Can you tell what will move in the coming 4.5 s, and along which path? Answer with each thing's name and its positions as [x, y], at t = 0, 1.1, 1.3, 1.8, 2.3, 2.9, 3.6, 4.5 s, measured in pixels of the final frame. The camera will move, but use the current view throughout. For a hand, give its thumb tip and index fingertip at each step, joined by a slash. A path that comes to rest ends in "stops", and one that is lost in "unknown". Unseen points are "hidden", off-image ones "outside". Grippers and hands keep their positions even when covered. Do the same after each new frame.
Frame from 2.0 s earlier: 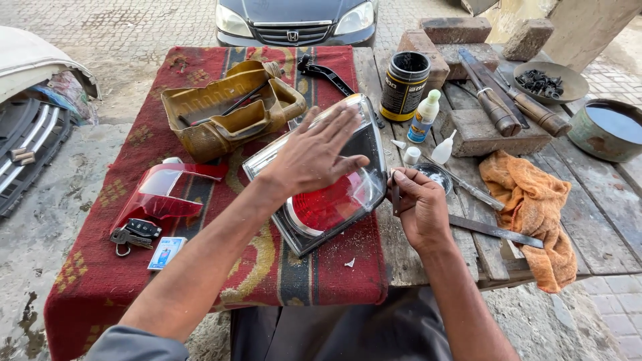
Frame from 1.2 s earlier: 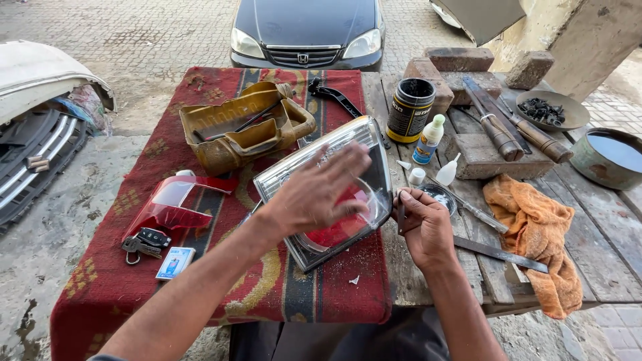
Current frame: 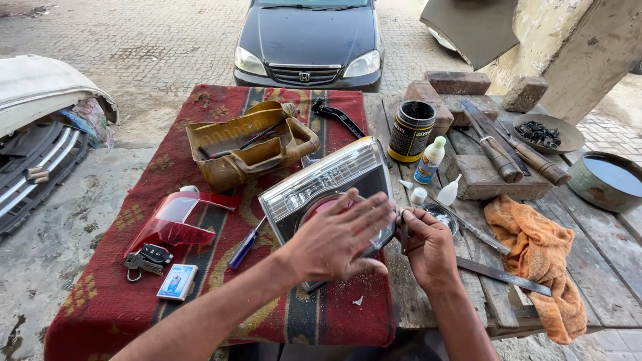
left hand: [387, 272]/[393, 214] [391, 269]/[390, 210] [387, 254]/[380, 197] [383, 289]/[395, 228] [384, 297]/[389, 235] [386, 257]/[379, 202] [371, 222]/[361, 178] [357, 202]/[347, 164]
right hand: [409, 213]/[403, 210] [409, 213]/[403, 208] [410, 212]/[405, 208] [406, 216]/[405, 211] [407, 215]/[405, 211] [410, 211]/[406, 207] [410, 213]/[405, 209] [349, 283]/[357, 225]

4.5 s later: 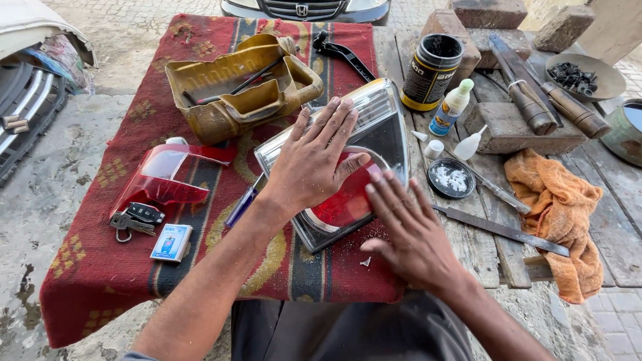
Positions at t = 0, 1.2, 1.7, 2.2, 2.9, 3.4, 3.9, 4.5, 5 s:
left hand: [368, 159]/[357, 114] [363, 161]/[353, 112] [356, 158]/[344, 108] [356, 157]/[343, 109] [357, 158]/[344, 108] [349, 152]/[345, 110] [357, 155]/[349, 111] stops
right hand: [357, 248]/[366, 185] [370, 233]/[385, 173] [399, 241]/[422, 180] [373, 227]/[418, 157] [398, 171]/[420, 127] [334, 289]/[330, 213] [382, 229]/[401, 168] [498, 157]/[513, 141] [458, 155]/[484, 139]

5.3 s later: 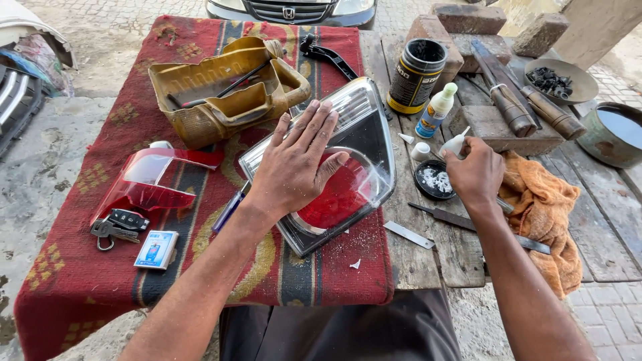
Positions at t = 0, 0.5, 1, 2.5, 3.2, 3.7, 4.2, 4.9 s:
small white glue bottle with nozzle: [453, 146] [455, 144] [415, 181] [413, 186] [413, 183] [417, 189] [427, 198] [426, 205]
right hand: [442, 153]/[458, 142] [448, 150]/[462, 141] [414, 189]/[421, 169] [413, 193]/[421, 173] [414, 187]/[419, 166] [420, 192]/[424, 173] [426, 202]/[431, 181] [424, 208]/[430, 185]

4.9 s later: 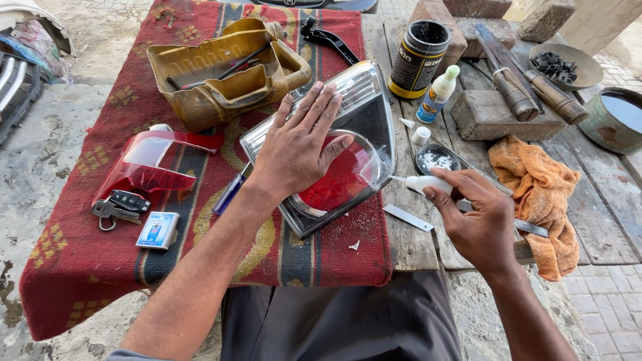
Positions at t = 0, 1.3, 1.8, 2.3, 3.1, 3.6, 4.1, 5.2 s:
small white glue bottle with nozzle: [428, 185] [422, 192] [415, 196] [416, 196] [412, 197] [408, 190] [408, 192] [400, 180]
right hand: [426, 190]/[432, 168] [422, 200]/[427, 177] [414, 204]/[419, 181] [415, 204]/[422, 179] [410, 205]/[417, 182] [408, 199]/[413, 176] [407, 199]/[412, 177] [400, 186]/[403, 167]

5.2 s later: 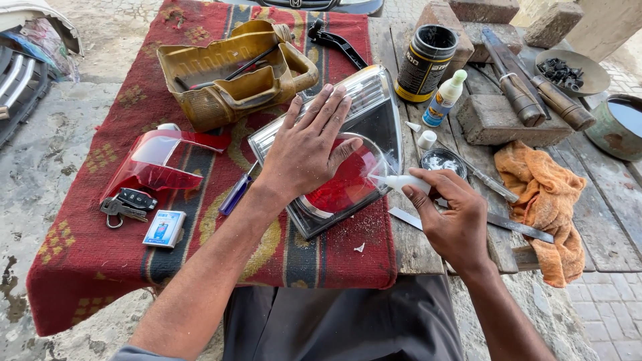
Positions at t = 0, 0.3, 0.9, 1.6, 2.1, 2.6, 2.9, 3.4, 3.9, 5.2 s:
small white glue bottle with nozzle: [406, 183] [406, 183] [420, 174] [420, 174] [418, 176] [410, 183] [409, 190] [414, 182] [415, 176] [473, 177]
right hand: [406, 189]/[410, 170] [406, 190]/[410, 170] [416, 182]/[422, 165] [418, 175]/[424, 160] [416, 181]/[423, 166] [409, 185]/[414, 169] [408, 191]/[411, 177] [415, 182]/[421, 167] [414, 177]/[422, 166] [465, 182]/[480, 171]

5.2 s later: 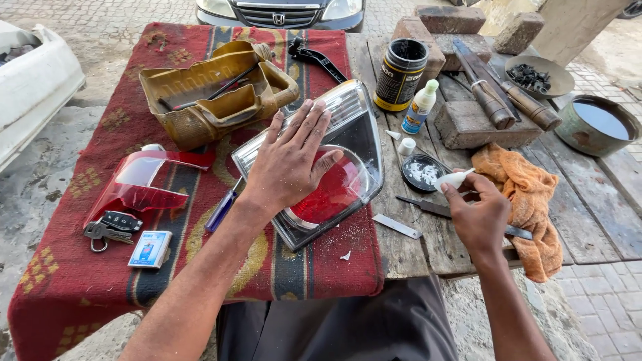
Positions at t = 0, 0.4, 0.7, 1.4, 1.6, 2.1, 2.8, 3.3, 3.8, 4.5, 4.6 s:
small flat metal scraper blade: [396, 227] [396, 227] [396, 227] [389, 219] [390, 217] [389, 212] [396, 211] stops
left hand: [341, 155]/[331, 116] [341, 156]/[332, 116] [342, 154]/[333, 117] [343, 153]/[333, 114] [344, 152]/[332, 113] [337, 127]/[324, 101] [329, 120]/[318, 100] [338, 134]/[329, 105] [309, 145]/[299, 102] [363, 166]/[351, 122] [322, 128]/[300, 94]
right hand: [444, 186]/[458, 175] [453, 193]/[468, 183] [467, 190]/[489, 181] [394, 226]/[394, 224] [394, 224]/[393, 214] [390, 222]/[390, 210] [312, 234]/[331, 164] [385, 126]/[364, 131] [380, 128]/[361, 132] stops

